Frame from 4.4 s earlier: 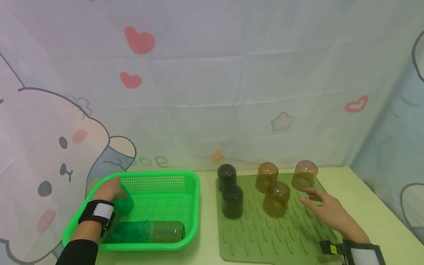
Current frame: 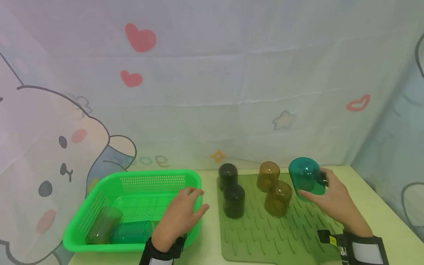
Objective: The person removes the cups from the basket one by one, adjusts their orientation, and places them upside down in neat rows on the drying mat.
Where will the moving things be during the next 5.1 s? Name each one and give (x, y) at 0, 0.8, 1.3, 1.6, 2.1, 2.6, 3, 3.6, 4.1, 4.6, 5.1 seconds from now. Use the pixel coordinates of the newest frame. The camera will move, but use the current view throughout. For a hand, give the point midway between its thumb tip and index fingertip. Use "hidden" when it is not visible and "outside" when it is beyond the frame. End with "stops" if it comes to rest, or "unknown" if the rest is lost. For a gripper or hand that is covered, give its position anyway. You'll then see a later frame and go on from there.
teal translucent cup: (307, 178) (320, 189) (318, 194) stops
pale pink translucent cup: hidden hidden hidden hidden hidden (169, 232) (169, 232) (170, 232) (172, 222) (172, 209) (177, 196)
left hand: (213, 194) (212, 195) (211, 196) (211, 197) (205, 197) (185, 200) (189, 216) (190, 227) (193, 216) (188, 204) (184, 187)
right hand: (306, 174) (321, 184) (318, 188) (319, 189) (325, 186) (328, 179) (333, 178) (334, 178) (331, 177) (328, 177) (318, 179)

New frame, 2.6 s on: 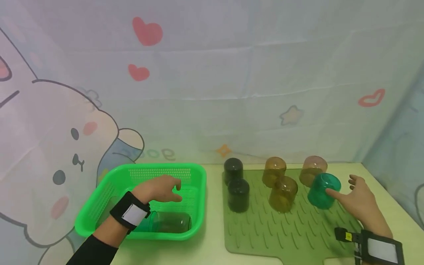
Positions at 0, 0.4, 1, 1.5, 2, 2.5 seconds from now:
pale pink translucent cup: (173, 222) (173, 222) (175, 223) (177, 214) (177, 201) (181, 189)
left hand: (190, 193) (194, 208) (194, 219) (197, 209) (192, 197) (189, 181)
right hand: (336, 177) (341, 176) (342, 175) (339, 175) (336, 175) (324, 176)

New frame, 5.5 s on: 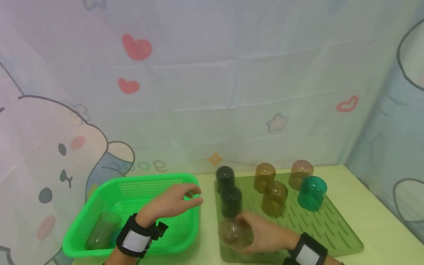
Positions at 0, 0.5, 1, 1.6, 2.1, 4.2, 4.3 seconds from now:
left hand: (209, 193) (199, 198) (193, 199) (192, 202) (192, 207) unknown
right hand: (240, 227) (236, 225) (237, 225) (243, 220) (242, 224) (294, 187) (294, 187)

